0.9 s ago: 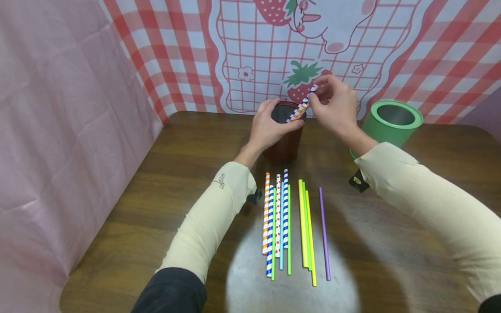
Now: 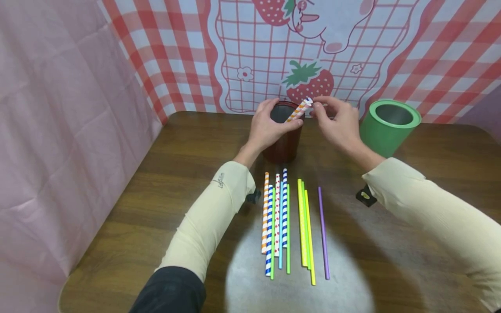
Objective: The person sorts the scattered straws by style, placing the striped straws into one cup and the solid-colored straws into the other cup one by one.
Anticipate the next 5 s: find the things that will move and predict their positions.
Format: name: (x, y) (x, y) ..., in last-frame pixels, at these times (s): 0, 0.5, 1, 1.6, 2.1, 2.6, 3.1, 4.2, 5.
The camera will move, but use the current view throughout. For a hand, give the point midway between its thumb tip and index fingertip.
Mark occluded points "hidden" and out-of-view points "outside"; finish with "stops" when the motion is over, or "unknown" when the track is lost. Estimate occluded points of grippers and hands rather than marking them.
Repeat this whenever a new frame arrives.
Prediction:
thick yellow straw: (301, 223) (301, 223) (301, 223) (301, 223) (304, 223) (314, 216) (311, 202) (331, 128) (336, 86)
thin purple straw: (323, 233) (323, 233) (323, 233) (323, 233) (338, 237) (354, 240) (374, 231) stops
thin yellow straw: (310, 237) (310, 237) (310, 237) (310, 237) (311, 239) (292, 231) stops
thin green straw: (306, 225) (306, 225) (306, 225) (306, 225) (314, 229) (331, 226) (327, 218) stops
right hand: (318, 102) (319, 136) (311, 167) (304, 186) (305, 192) (304, 188) (306, 172) (347, 97) (366, 65)

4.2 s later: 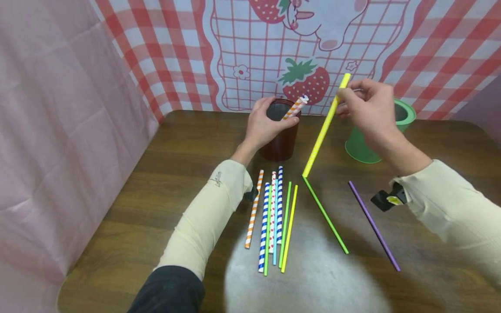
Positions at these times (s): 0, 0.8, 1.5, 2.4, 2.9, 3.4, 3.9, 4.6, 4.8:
thick yellow straw: (326, 125) (331, 83) (313, 93) (298, 107) stops
thin yellow straw: (290, 229) (290, 229) (290, 229) (290, 229) (290, 229) (290, 229) (290, 229) (309, 226) (314, 221)
thin green straw: (285, 225) (285, 225) (285, 225) (285, 225) (285, 225) (285, 225) (285, 225) (299, 227) (296, 226)
right hand: (342, 94) (360, 63) (331, 74) (310, 102) (304, 112) (307, 116) (292, 163) (280, 174) (280, 172)

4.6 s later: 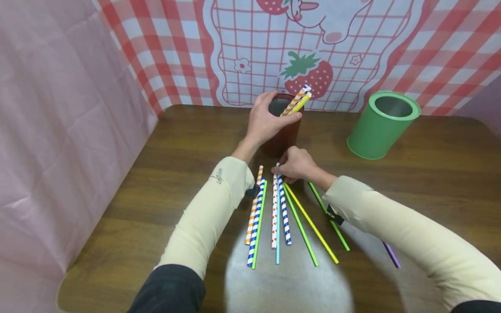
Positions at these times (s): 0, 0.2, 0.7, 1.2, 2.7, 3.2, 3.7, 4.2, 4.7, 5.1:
blue-and-white striped straw: (283, 204) (284, 203) (290, 193) (302, 176) (336, 84) (333, 84) (309, 94) (303, 96) (294, 102) (294, 101)
right hand: (282, 171) (282, 169) (292, 154) (315, 135) (392, 66) (376, 67) (338, 74) (326, 72) (311, 81) (315, 85)

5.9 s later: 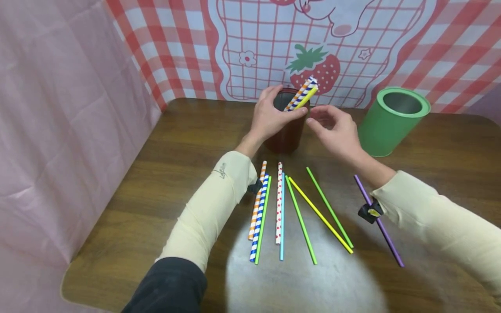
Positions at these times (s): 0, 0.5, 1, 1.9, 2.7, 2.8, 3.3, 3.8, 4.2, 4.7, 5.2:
white straw with red dots: (279, 203) (279, 203) (279, 204) (286, 202) (306, 170) (307, 160) (340, 90) (354, 61) (344, 67) (331, 80) (318, 90)
right hand: (313, 116) (290, 159) (281, 170) (288, 163) (319, 133) (324, 125) (381, 64) (397, 41) (378, 46) (357, 61) (336, 76)

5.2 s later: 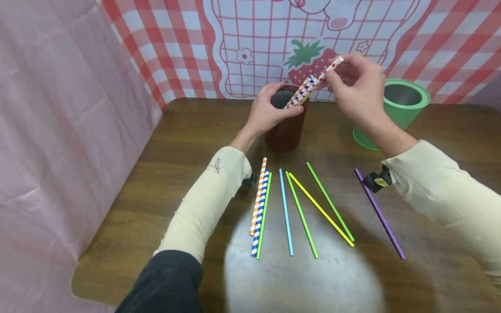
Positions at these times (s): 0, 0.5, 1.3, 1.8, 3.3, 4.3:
white straw with red dots: (314, 85) (306, 89) (302, 100) (307, 101) stops
blue-and-white striped straw: (260, 214) (260, 214) (260, 214) (260, 214) (272, 219) (300, 192)
right hand: (331, 71) (326, 76) (325, 79) (327, 107) (271, 180) (289, 149)

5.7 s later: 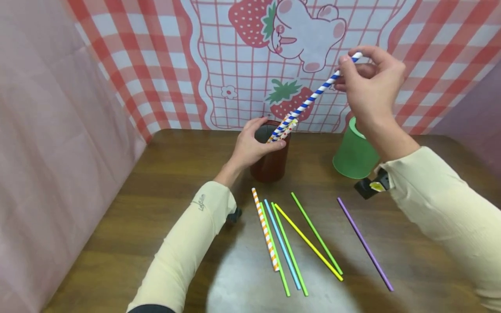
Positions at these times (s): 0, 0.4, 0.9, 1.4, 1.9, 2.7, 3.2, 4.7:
blue-and-white striped straw: (315, 96) (308, 99) (302, 104) (297, 111) (291, 118) (284, 129) stops
right hand: (345, 58) (335, 60) (327, 66) (319, 76) (310, 86) (301, 106) (295, 113) (299, 141)

